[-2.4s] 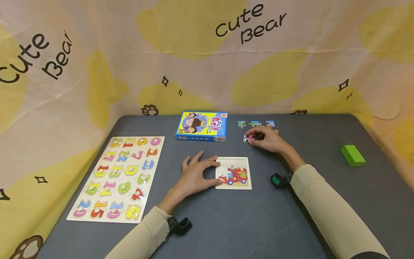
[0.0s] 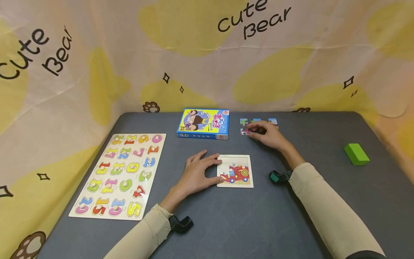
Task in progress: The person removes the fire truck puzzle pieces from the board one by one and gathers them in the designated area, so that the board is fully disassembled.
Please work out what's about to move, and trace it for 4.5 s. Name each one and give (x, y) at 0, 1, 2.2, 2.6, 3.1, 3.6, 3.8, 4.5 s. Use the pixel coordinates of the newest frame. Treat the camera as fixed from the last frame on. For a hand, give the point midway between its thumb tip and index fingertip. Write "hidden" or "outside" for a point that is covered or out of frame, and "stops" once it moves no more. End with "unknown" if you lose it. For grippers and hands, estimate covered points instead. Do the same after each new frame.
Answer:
right hand: (246, 131) (234, 166) (233, 169) (234, 168) (234, 168) (232, 170) stops

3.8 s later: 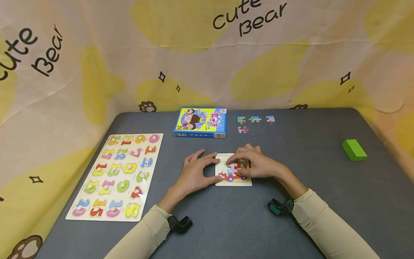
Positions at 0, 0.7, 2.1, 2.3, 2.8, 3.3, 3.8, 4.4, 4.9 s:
red jigsaw piece with blue truck window: (234, 168) (233, 168) (238, 161) (244, 155) (252, 147) (258, 140) (259, 135) (257, 132) (256, 131)
right hand: (230, 169) (229, 170) (235, 161) (240, 155) (249, 147) (255, 138) (256, 134) (255, 131) (256, 130)

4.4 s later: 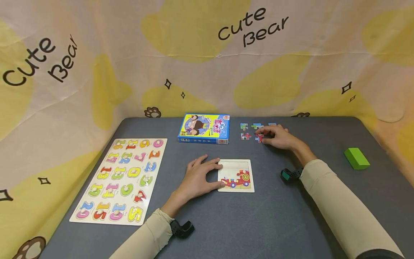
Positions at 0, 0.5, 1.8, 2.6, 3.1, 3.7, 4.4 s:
right hand: (257, 137) (258, 136) (256, 147) (240, 175) stops

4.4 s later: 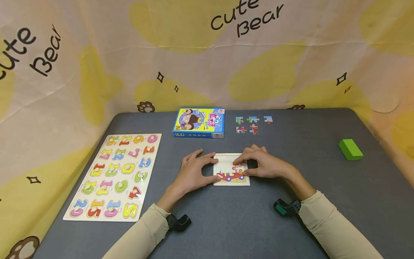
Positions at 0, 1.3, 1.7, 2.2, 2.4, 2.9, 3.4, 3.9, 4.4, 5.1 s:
red jigsaw piece with yellow hose reel: (241, 169) (242, 163) (246, 158) (258, 146) (262, 142) (267, 135) (268, 131) stops
right hand: (236, 170) (239, 164) (243, 159) (256, 147) (260, 142) (265, 136) (267, 132) (267, 131) stops

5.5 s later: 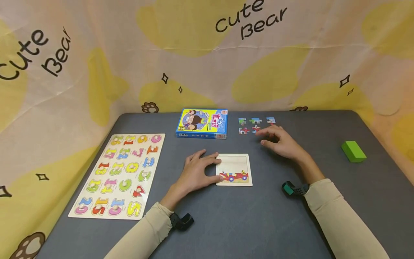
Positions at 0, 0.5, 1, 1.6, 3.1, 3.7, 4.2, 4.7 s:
right hand: (256, 139) (237, 159) (228, 171) (225, 174) (225, 174) (225, 174) (224, 176) (223, 178)

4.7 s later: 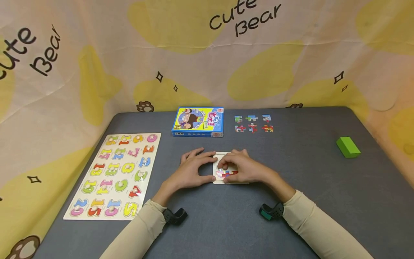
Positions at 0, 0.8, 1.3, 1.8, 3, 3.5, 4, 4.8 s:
jigsaw piece with red truck front: (221, 174) (221, 174) (221, 174) (223, 170) (241, 143) stops
right hand: (219, 176) (219, 177) (219, 177) (221, 171) (239, 144) (239, 142) (239, 141) (227, 173)

